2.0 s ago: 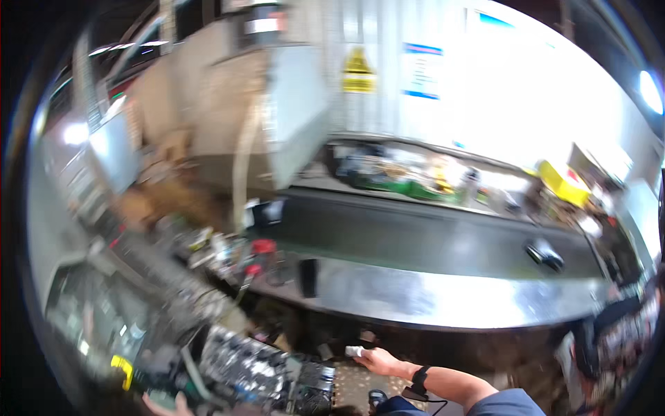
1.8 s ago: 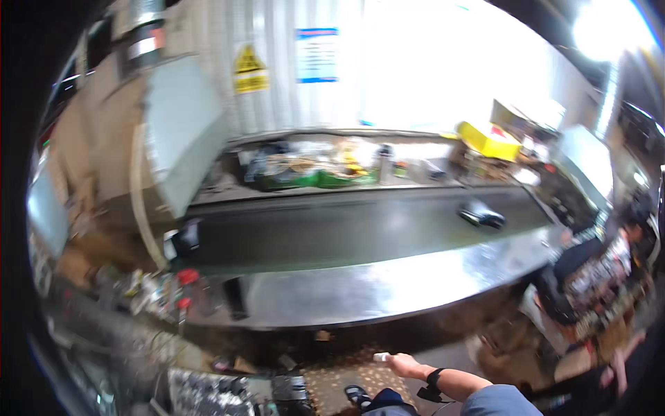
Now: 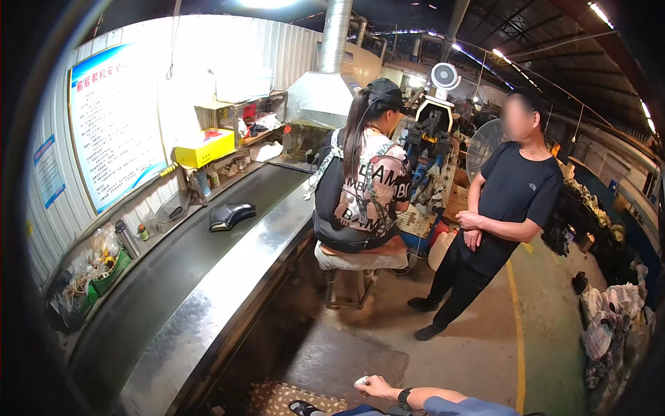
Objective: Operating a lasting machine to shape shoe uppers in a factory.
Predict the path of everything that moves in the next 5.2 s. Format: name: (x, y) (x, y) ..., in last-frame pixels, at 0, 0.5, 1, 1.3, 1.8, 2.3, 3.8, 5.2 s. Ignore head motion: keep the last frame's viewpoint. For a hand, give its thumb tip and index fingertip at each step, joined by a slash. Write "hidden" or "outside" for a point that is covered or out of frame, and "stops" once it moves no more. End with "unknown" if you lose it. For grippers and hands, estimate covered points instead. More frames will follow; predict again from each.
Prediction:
right hand: (355, 386)/(357, 386) (330, 382)/(333, 383) (300, 382)/(301, 379) (295, 382)/(295, 379) (223, 400)/(219, 399) (245, 394)/(232, 376) (184, 315)/(186, 311) (339, 383)/(341, 386)

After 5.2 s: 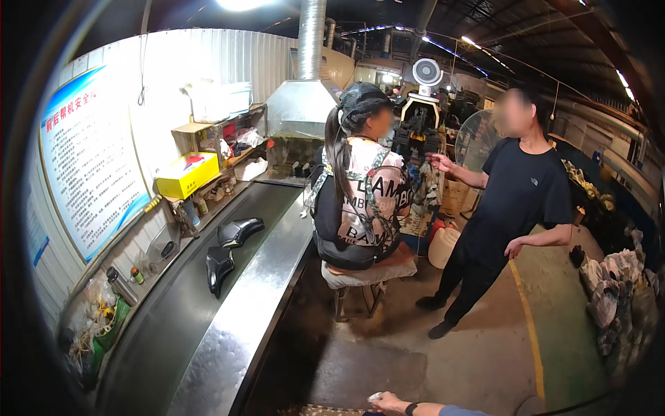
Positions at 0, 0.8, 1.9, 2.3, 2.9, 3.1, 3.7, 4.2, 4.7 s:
right hand: (369, 400)/(371, 402) (359, 405)/(364, 407) (354, 404)/(357, 403) (359, 403)/(362, 404) (360, 404)/(365, 406) (361, 403)/(365, 406) (325, 397)/(324, 398) outside outside

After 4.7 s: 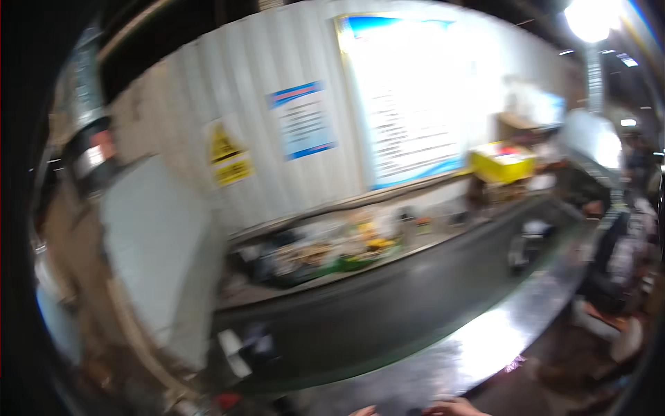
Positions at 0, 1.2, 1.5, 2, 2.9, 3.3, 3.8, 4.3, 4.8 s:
black leather shoe upper: (260, 341) (392, 356) (419, 365) (414, 369) (413, 397) (408, 396) (417, 400) outside hidden
green shoe last with white insole: (234, 354) hidden hidden hidden (398, 387) (418, 400) (441, 415) outside hidden
left hand: outside/(372, 410) (291, 339)/(286, 331) unknown
right hand: (435, 403)/(427, 407) (401, 372)/(412, 368) (444, 377)/(447, 379) (441, 384)/(442, 377) outside/(451, 414) outside/(438, 393) outside/(442, 408) outside unknown

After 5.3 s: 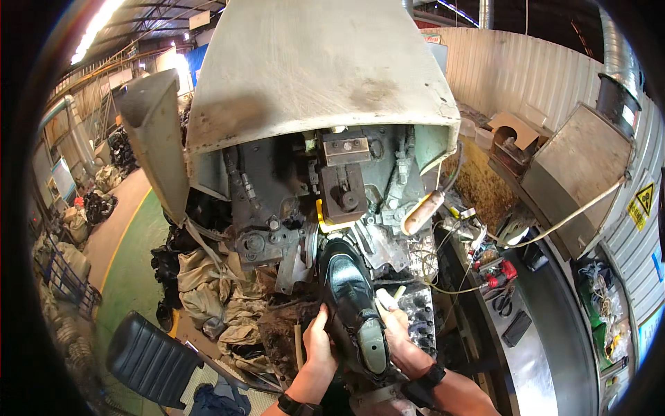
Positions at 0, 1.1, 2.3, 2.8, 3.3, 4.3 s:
black leather shoe upper: (351, 298) (352, 304) (356, 288) (363, 274) (352, 289) hidden
green shoe last with white insole: (371, 343) (363, 348) (374, 334) (383, 309) hidden hidden
left hand: (323, 308)/(336, 306) (325, 306)/(331, 309) (278, 346)/(269, 336) (388, 328)/(354, 298) (374, 326)/(345, 294) (491, 408)/(502, 398)
right hand: (374, 303)/(375, 296) (370, 291)/(370, 289) (425, 321)/(426, 315) (457, 339)/(463, 326) (484, 376)/(484, 368) outside

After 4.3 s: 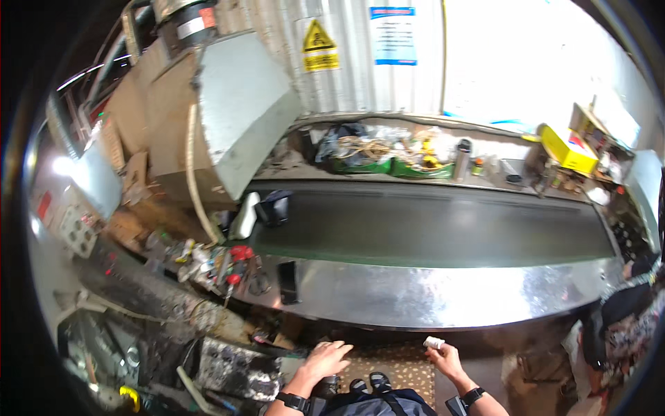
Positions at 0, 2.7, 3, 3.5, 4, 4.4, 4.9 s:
black leather shoe upper: hidden hidden (385, 391) (421, 366) (431, 341) (398, 307) (412, 285)
green shoe last with white insole: hidden hidden (376, 400) (389, 338) (428, 315) (412, 308) (394, 300)
left hand: (348, 361)/(349, 343) outside (328, 391)/(342, 386) (377, 354)/(399, 347) (414, 297)/(430, 291) (368, 287)/(373, 293) (394, 289)/(403, 292)
right hand: (431, 350)/(430, 347) (417, 366)/(416, 343) (446, 373)/(445, 333) (480, 333)/(462, 334) (411, 326)/(406, 306) (466, 284)/(452, 281) (452, 262)/(465, 235)

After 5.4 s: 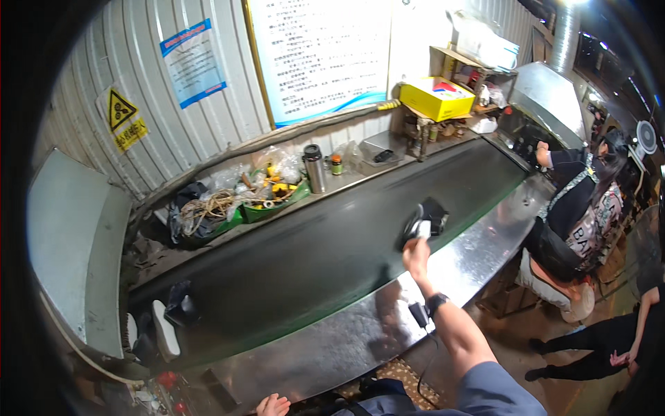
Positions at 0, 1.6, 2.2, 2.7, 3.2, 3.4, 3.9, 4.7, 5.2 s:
black leather shoe upper: (426, 223) (421, 210) (421, 210) (421, 210) (421, 210) (421, 210) (421, 210) hidden hidden
black leather shoe upper: (183, 304) (330, 330) (353, 337) (346, 367) (334, 366) (338, 370) (325, 384) outside outside
green shoe last with white insole: (165, 329) hidden (288, 353) (304, 355) (348, 383) (358, 390) (348, 410) hidden hidden
left hand: (274, 394)/(279, 393) (219, 364)/(207, 337) (319, 383)/(323, 371) (288, 336)/(299, 342) (283, 336)/(286, 343) (305, 345)/(292, 348) (279, 361)/(276, 365) unknown
right hand: (406, 251)/(409, 246) (345, 345)/(350, 337) (399, 343)/(385, 346) (382, 397)/(377, 387) (357, 405)/(357, 362) (367, 406)/(358, 372) outside/(341, 387) unknown

